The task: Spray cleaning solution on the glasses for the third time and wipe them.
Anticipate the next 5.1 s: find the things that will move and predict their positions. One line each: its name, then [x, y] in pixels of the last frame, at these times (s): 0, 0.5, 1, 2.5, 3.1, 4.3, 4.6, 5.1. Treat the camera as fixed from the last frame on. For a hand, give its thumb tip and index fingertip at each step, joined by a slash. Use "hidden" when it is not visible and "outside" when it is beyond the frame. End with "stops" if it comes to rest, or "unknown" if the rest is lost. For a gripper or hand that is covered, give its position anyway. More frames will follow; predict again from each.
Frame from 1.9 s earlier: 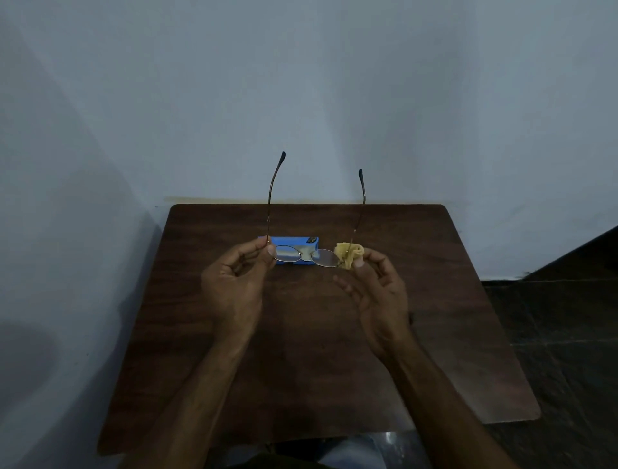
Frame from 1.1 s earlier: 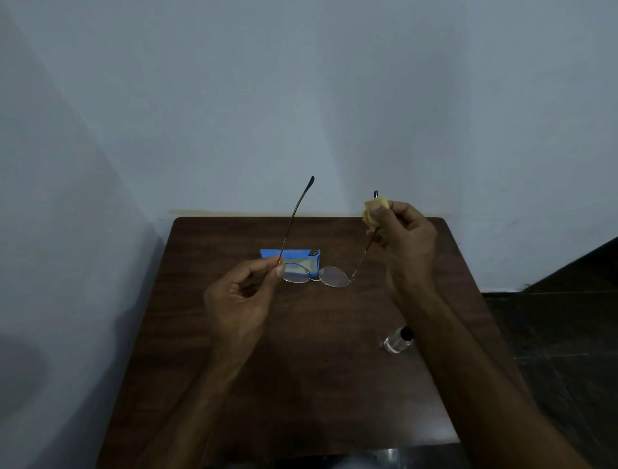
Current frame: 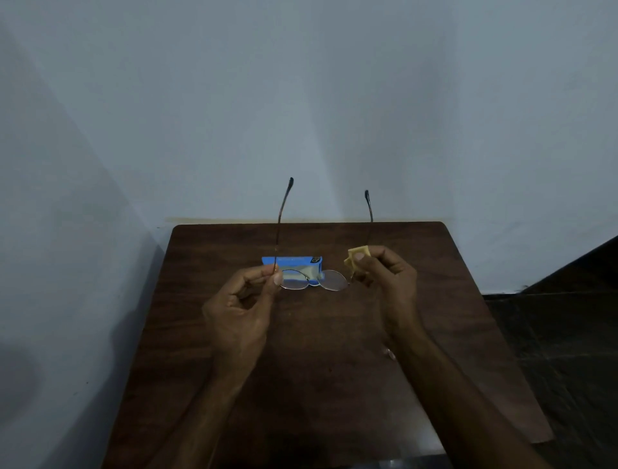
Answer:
metal-framed eyeglasses: [314, 278] [301, 284] [289, 272] [281, 262] [292, 262] [295, 289] [293, 292] [302, 290]
yellow cleaning cloth: [357, 259] [361, 215] [328, 253] [320, 254] [333, 256] [286, 276] [271, 277] [306, 247]
left hand: [276, 275]/[269, 263] [268, 283]/[263, 267] [257, 269]/[247, 254] [242, 259]/[235, 247] [298, 287]/[300, 269] [305, 292]/[303, 291] [298, 292]/[302, 308] [306, 298]/[303, 310]
right hand: [357, 256]/[354, 254] [362, 207]/[359, 210] [332, 252]/[329, 249] [324, 253]/[323, 248] [336, 252]/[337, 245] [297, 274]/[295, 266] [274, 277]/[274, 273] [306, 244]/[301, 240]

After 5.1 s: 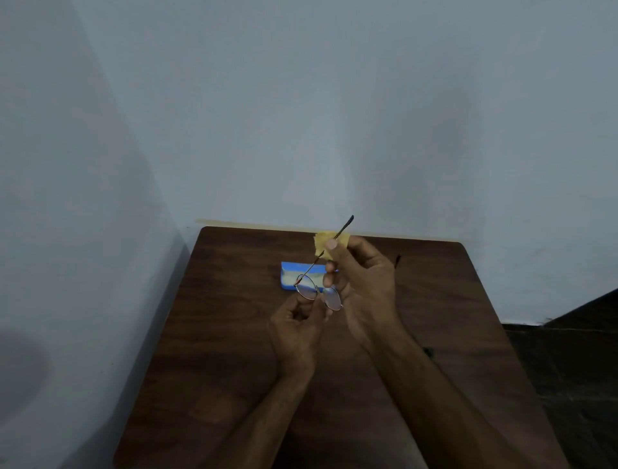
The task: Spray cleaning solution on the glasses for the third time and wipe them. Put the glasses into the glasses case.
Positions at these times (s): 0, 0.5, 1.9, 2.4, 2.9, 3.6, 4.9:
metal-framed eyeglasses: [320, 291] [324, 301] [320, 304] [303, 285] [301, 291] [310, 284] [294, 274]
yellow cleaning cloth: [330, 244] [360, 232] [328, 261] [348, 297] [364, 371] stops
left hand: [323, 299]/[320, 310] [328, 305]/[328, 316] [324, 307]/[324, 318] [304, 294]/[306, 294] [302, 298]/[304, 297] [309, 292]/[312, 292] [294, 278]/[297, 279]
right hand: [329, 244]/[324, 241] [359, 232]/[355, 229] [324, 256]/[321, 259] [348, 301]/[350, 293] [368, 364]/[366, 371] [346, 281]/[348, 269] [339, 254]/[328, 236]

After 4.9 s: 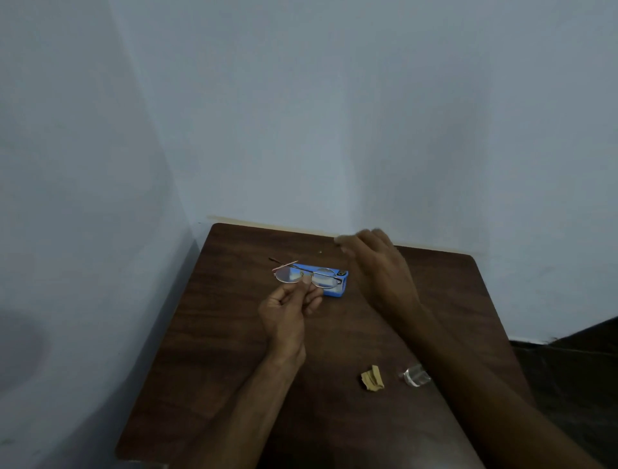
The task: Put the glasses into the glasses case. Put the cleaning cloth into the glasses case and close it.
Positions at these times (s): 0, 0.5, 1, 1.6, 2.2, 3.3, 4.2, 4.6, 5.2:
metal-framed eyeglasses: [307, 277] [315, 278] [316, 290] [344, 288] [334, 283] [316, 280] stops
left hand: [307, 280]/[310, 282] [314, 282]/[317, 282] [318, 296]/[320, 297] [290, 288]/[292, 282] [300, 282]/[300, 263] [304, 284]/[301, 257] [302, 285]/[300, 262] [299, 286]/[298, 262] [316, 310]/[315, 288]
right hand: [354, 259]/[344, 241] [351, 296]/[353, 270] [347, 308]/[343, 293] [364, 298]/[363, 293] [354, 289]/[352, 285] [335, 275]/[336, 280] [333, 279]/[339, 277] [336, 287]/[341, 279] [344, 307]/[346, 297]

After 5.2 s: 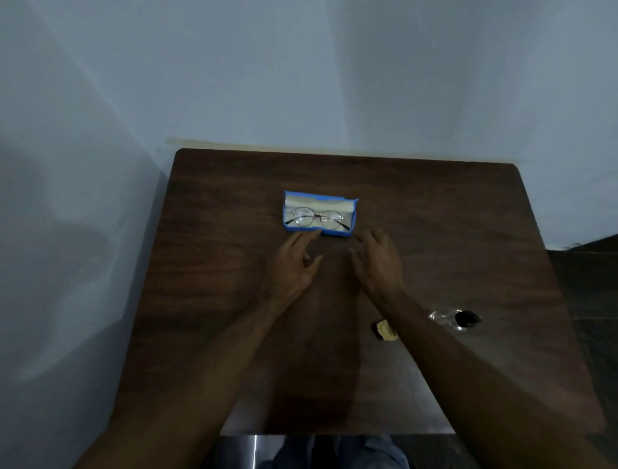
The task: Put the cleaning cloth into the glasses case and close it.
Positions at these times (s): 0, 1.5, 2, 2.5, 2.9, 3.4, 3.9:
yellow cleaning cloth: [387, 331] [375, 298] [355, 279] [321, 219] stops
left hand: [319, 257]/[317, 229] [369, 294]/[367, 290] [346, 280]/[343, 272] [308, 221]/[302, 214] [302, 213]/[301, 211] [306, 218]/[303, 214] [290, 205]/[283, 199]
right hand: [355, 251]/[356, 237] [388, 305]/[391, 295] [367, 282]/[370, 277] [335, 225]/[336, 221] [337, 219]/[334, 213] [333, 221]/[334, 218] [348, 216]/[355, 212]

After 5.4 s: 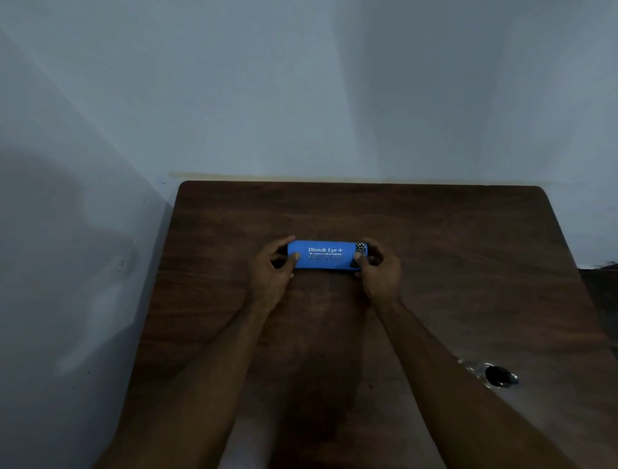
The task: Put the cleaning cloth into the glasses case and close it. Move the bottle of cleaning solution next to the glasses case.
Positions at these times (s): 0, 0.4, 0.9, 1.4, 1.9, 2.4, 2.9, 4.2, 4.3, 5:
blue glasses case: [327, 255] [321, 243] [302, 196] stops
clear spray bottle with black cap: [490, 374] [490, 374] [490, 374] [490, 374] [490, 374] [490, 374] [490, 374] [484, 373] [484, 373] [397, 225]
left hand: [297, 253]/[292, 235] [289, 243]/[279, 226] [273, 197]/[263, 184] [274, 195]/[261, 183] [304, 247]/[285, 224] [363, 328]/[350, 291] [367, 328]/[348, 292] [367, 328]/[347, 290] [368, 326]/[347, 288] [334, 262]/[314, 232]
right hand: [358, 254]/[365, 240] [353, 244]/[360, 234] [333, 195]/[336, 188] [334, 194]/[337, 186] [329, 226]/[346, 209] [372, 330]/[385, 305] [415, 392]/[419, 378] [459, 371]/[484, 367] [460, 370]/[481, 368] [378, 231]/[396, 222]

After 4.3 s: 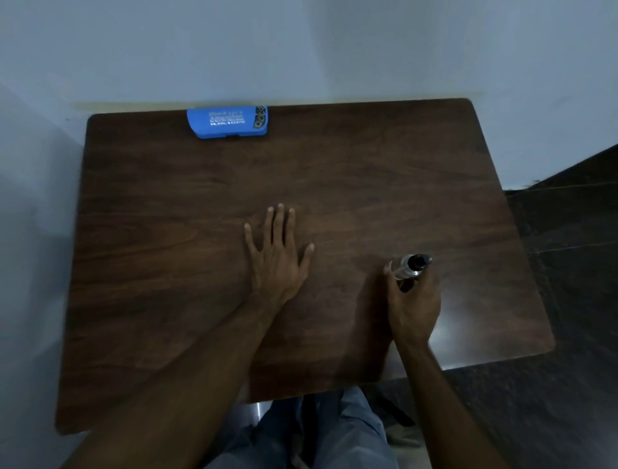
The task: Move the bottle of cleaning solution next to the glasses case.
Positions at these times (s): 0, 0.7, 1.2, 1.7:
clear spray bottle with black cap: [410, 267] [326, 138] [288, 100] [289, 104]
left hand: [309, 244]/[287, 212] [273, 189]/[249, 161] stops
right hand: [390, 268]/[410, 264] [309, 147]/[326, 137] [283, 113]/[294, 107] [283, 126]/[300, 107]

